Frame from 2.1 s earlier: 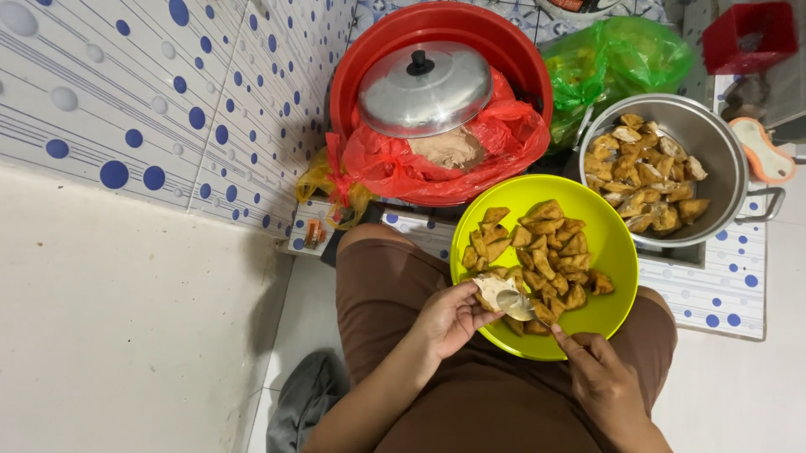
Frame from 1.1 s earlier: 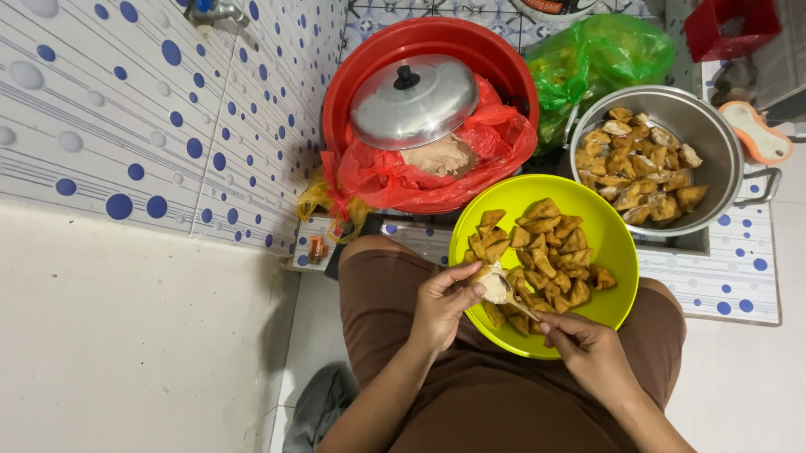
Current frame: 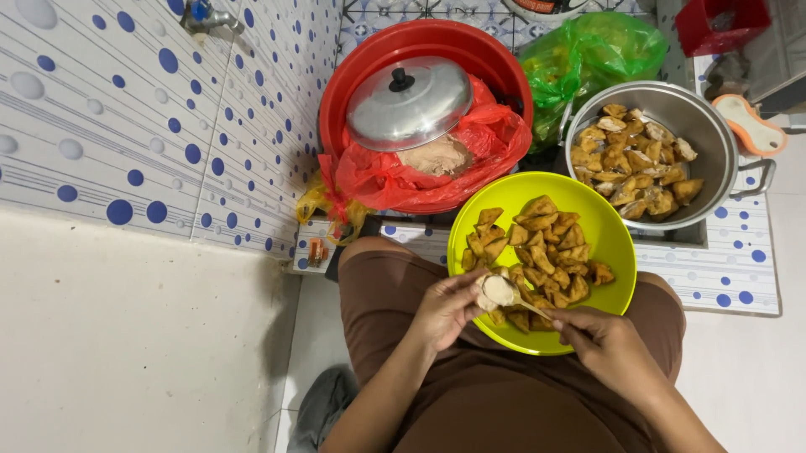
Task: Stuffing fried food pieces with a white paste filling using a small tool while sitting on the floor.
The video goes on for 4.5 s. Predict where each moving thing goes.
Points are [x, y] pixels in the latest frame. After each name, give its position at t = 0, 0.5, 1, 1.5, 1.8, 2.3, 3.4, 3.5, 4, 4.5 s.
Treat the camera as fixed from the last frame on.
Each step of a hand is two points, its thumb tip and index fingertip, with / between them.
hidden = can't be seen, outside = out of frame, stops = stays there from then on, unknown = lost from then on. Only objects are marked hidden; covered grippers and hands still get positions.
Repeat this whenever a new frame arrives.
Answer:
metal spoon: [524, 303] [549, 271] [513, 294] [526, 281] [569, 228] [674, 118] [686, 215] [682, 225] [510, 231] [506, 230]
fried tofu piece: [492, 289] [502, 312] [514, 327] [534, 314] [576, 259] hidden hidden hidden hidden hidden
left hand: [474, 290]/[483, 275] [480, 301]/[498, 300] [499, 321]/[513, 307] [513, 307]/[529, 301] [509, 272]/[536, 281] [513, 276]/[526, 275] [446, 263]/[445, 258] [414, 267]/[412, 279] [429, 295]/[425, 273] [435, 303]/[434, 284]
right hand: [565, 332]/[551, 317] [578, 306]/[571, 286] [532, 344]/[525, 276] [558, 325]/[538, 261] [588, 272]/[586, 215] [650, 145]/[683, 124] [667, 239]/[675, 232] [660, 255]/[668, 245] [498, 259]/[511, 258] [487, 257]/[501, 260]

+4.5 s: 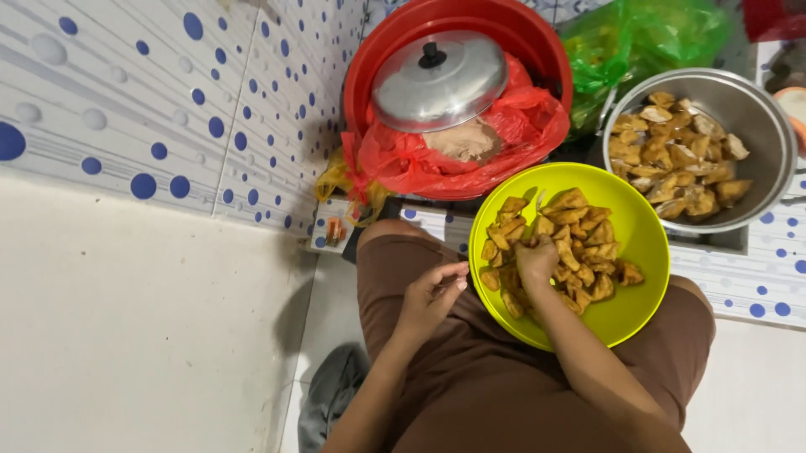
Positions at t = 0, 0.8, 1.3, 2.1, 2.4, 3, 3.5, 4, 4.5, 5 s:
metal spoon: [535, 219] [580, 270] [578, 273] [561, 274] [555, 272] [531, 247] [495, 136] [473, 132] [472, 141] [493, 141]
fried tofu piece: hidden [528, 291] [526, 301] [526, 302] [518, 306] [507, 289] [513, 272] stops
left hand: [465, 285]/[466, 267] [530, 316]/[523, 276] [526, 322]/[515, 297] [517, 309]/[519, 287] [507, 302]/[511, 291] [501, 290]/[499, 282] [507, 280]/[504, 271] stops
right hand: [513, 244]/[527, 248] [530, 300]/[565, 305] [536, 310]/[568, 315] [539, 308]/[556, 315] [536, 309]/[554, 315] [537, 282]/[550, 278] [538, 154]/[524, 146] [494, 132]/[492, 131] [490, 132]/[497, 137] [513, 138]/[514, 143]

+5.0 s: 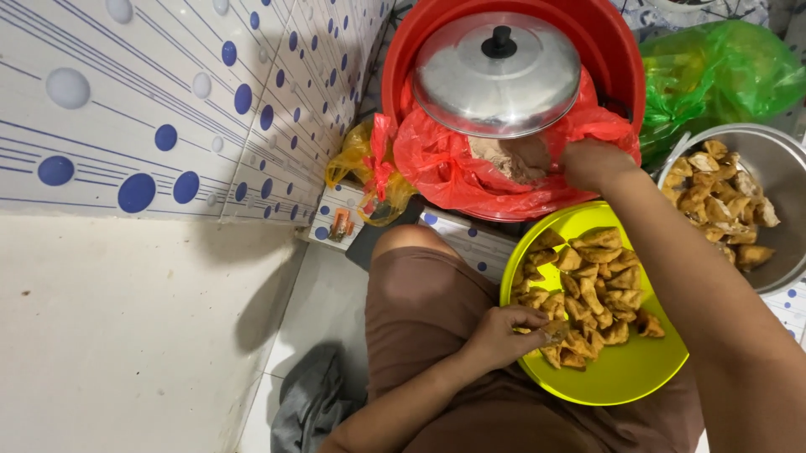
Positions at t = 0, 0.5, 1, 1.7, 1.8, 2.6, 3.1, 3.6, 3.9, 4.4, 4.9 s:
metal spoon: [549, 167] [585, 198] [601, 353] [608, 398] [611, 402] [621, 408] [628, 418] [637, 398] [620, 412] [617, 417] [651, 424]
fried tofu piece: [553, 332] [551, 327] [556, 329] [577, 369] [578, 371] [592, 371] [574, 355] [587, 376] [596, 387] [591, 384] [589, 364]
left hand: [544, 336]/[545, 323] [539, 334]/[543, 316] [546, 326]/[552, 323] [557, 356]/[570, 354] [556, 357]/[568, 355] [576, 377]/[577, 352] [560, 359]/[563, 340] [573, 370]/[578, 367] [576, 376]/[588, 375] [572, 373]/[584, 372] [574, 361]/[584, 347]
right hand: [575, 172]/[571, 175] [629, 226]/[619, 217] [623, 395]/[620, 374] [627, 443]/[627, 424] [629, 451]/[629, 430] outside/[644, 435] outside/[650, 448] outside/[662, 432] outside/[643, 438] outside/[641, 451] outside

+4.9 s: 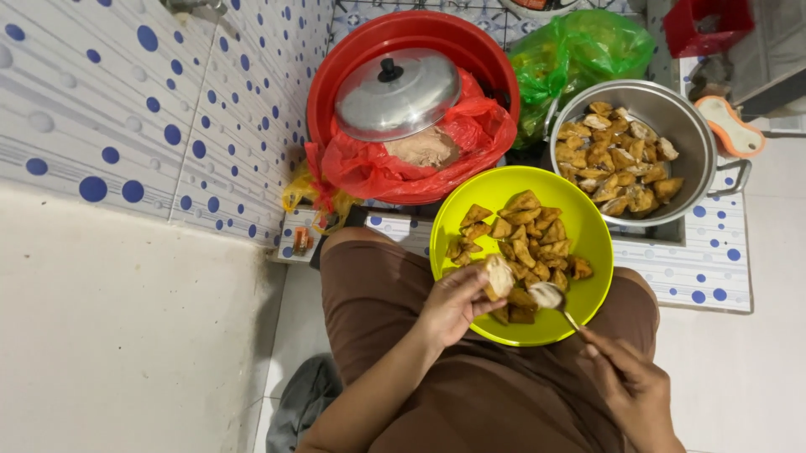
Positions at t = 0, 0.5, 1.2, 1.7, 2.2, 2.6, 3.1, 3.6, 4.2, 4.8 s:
metal spoon: [563, 312] [537, 314] [454, 140] [437, 148] [446, 150] [453, 151] [476, 192] [471, 262] [512, 273] [492, 279]
fried tofu piece: [496, 277] [507, 312] [469, 282] [460, 273] [458, 273] [454, 270] [428, 244] [447, 252] [431, 249] [464, 280]
left hand: [481, 277]/[491, 266] [495, 307]/[503, 301] [458, 277]/[466, 273] [446, 271]/[459, 266] [445, 269]/[457, 263] [439, 271]/[452, 262] [413, 244]/[426, 239] [425, 252]/[435, 250] [414, 250]/[429, 245] [449, 278]/[459, 263]
right hand: [591, 359]/[587, 331] [583, 356]/[562, 324] [482, 153]/[476, 148] [456, 151]/[460, 144] [468, 148]/[471, 151] [480, 144]/[472, 147] [511, 206]/[500, 196] [508, 284]/[492, 267] [546, 305]/[534, 284] [538, 309]/[518, 286]

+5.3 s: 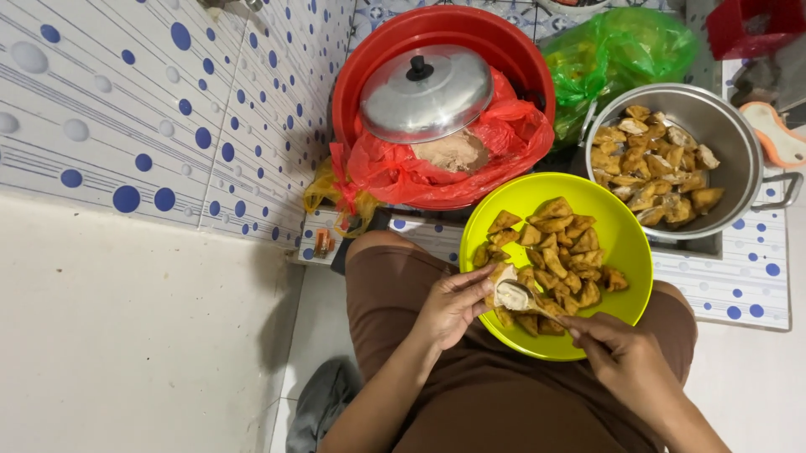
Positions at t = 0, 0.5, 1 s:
metal spoon: [534, 307] [565, 275] [545, 280]
fried tofu piece: [502, 286] [510, 292] [536, 321]
left hand: [485, 287]/[496, 270] [487, 283]/[507, 282] [519, 309]/[541, 312]
right hand: [585, 345]/[568, 322] [576, 324]/[576, 291] [557, 332]/[553, 274]

